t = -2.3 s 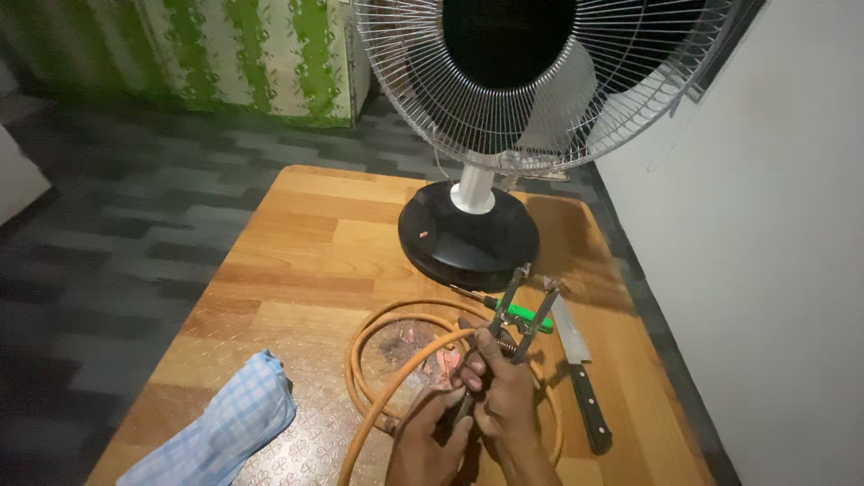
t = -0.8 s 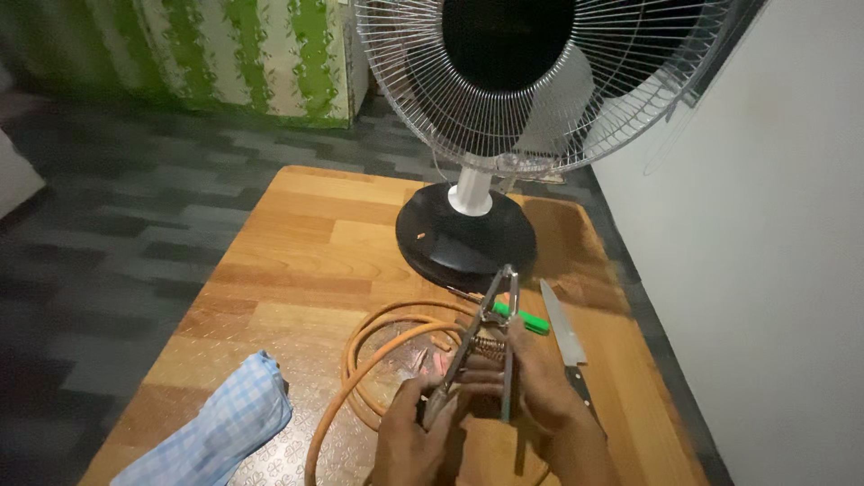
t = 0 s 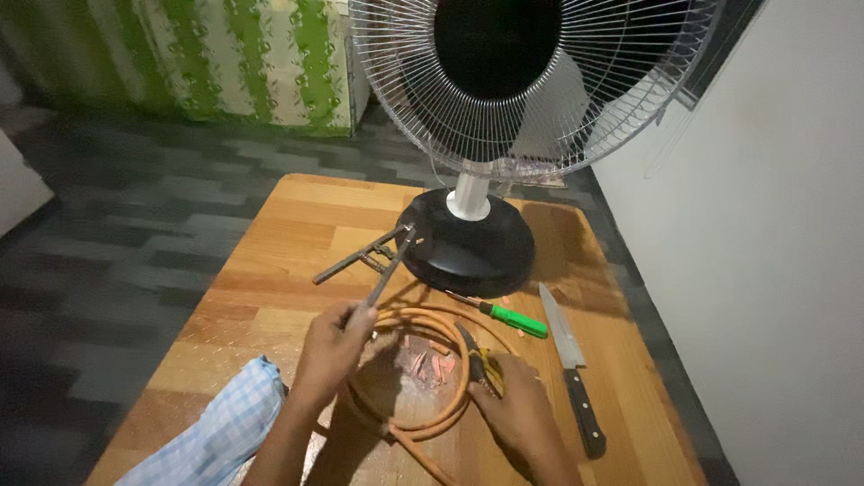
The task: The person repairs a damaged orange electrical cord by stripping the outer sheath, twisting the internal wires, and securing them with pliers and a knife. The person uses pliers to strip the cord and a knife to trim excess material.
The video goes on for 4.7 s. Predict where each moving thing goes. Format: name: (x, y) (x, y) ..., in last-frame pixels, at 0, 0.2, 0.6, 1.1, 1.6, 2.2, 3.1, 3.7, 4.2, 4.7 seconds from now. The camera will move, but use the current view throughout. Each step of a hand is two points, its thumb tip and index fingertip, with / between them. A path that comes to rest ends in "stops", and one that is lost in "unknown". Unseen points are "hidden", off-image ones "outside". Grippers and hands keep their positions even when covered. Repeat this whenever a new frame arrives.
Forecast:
metal spring clamp: (377, 262) (366, 255) (368, 266) (374, 288) (366, 292) (406, 320) stops
left hand: (371, 312)/(375, 320) (356, 295)/(359, 313) (366, 306)/(357, 314) (377, 334)/(370, 335) (370, 336)/(366, 337) (388, 384)/(389, 380) (396, 367)/(390, 347) (410, 341)/(416, 340) (404, 326)/(407, 350) (415, 347)/(437, 353)
right hand: (474, 388)/(494, 361) (472, 386)/(491, 350) (472, 386)/(490, 356) (397, 472)/(412, 436) (416, 429)/(423, 411) (440, 373)/(441, 361) (418, 373)/(416, 365) (419, 375)/(417, 364) (425, 381)/(414, 379) (424, 378)/(416, 386)

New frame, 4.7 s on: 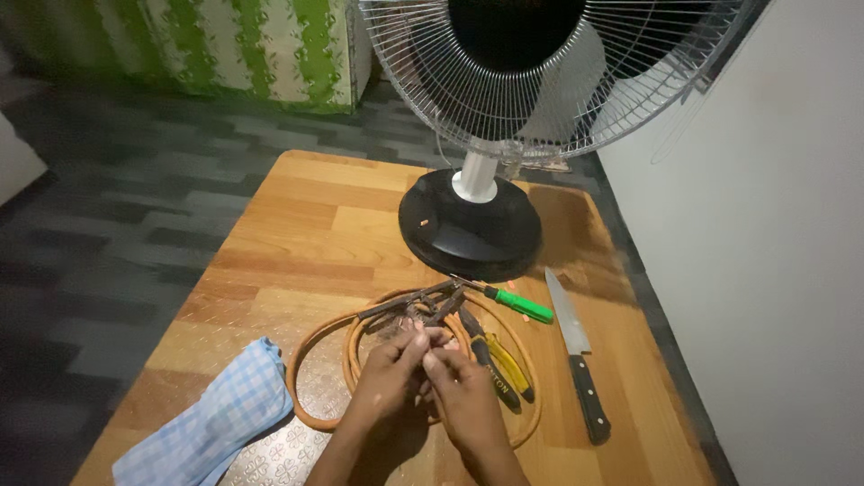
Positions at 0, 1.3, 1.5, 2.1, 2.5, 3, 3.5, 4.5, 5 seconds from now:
orange electrical cord: (406, 362) (407, 367) (408, 365) (400, 371) (394, 367) (391, 372) stops
black-handled kitchen knife: (576, 347) (573, 349) (577, 350) (464, 325) (428, 347) (425, 354) (423, 354) (427, 351) (435, 357)
left hand: (422, 332)/(444, 338) (425, 342)/(437, 326) (425, 344)/(433, 320) (432, 345)/(443, 357) (436, 350)/(436, 352) (430, 365)/(438, 363) (422, 365)/(436, 375) (420, 378)/(430, 381) (428, 376)/(436, 382)
right hand: (431, 363)/(421, 371) (564, 372)/(584, 360) (575, 379)/(581, 368) (483, 353)/(487, 347) (442, 367)/(459, 368) (436, 372)/(452, 354) (440, 374)/(454, 364) (444, 370)/(456, 369) (450, 378)/(467, 374)

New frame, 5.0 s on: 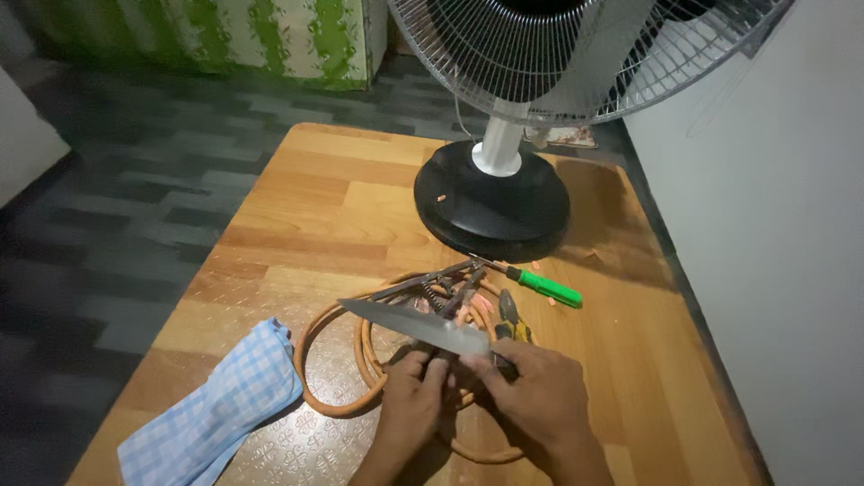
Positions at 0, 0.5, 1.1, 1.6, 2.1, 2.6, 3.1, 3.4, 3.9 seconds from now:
black-handled kitchen knife: (455, 337) (436, 347) (437, 344) (438, 347) (440, 340) (443, 337) (445, 333) (445, 333) (441, 348)
left hand: (448, 358)/(456, 364) (431, 366)/(445, 375) (438, 349)/(444, 347) (441, 357)/(455, 353) (434, 346)/(446, 372) (439, 347)/(449, 365) (441, 340)/(454, 347) (439, 348)/(451, 343) (435, 377)/(438, 368)
right hand: (471, 360)/(490, 357) (453, 369)/(469, 357) (453, 367)/(471, 352) (451, 368)/(479, 375) (455, 366)/(474, 364) (457, 363)/(482, 369) (456, 362)/(482, 369) (462, 358)/(476, 361) (452, 370)/(476, 360)

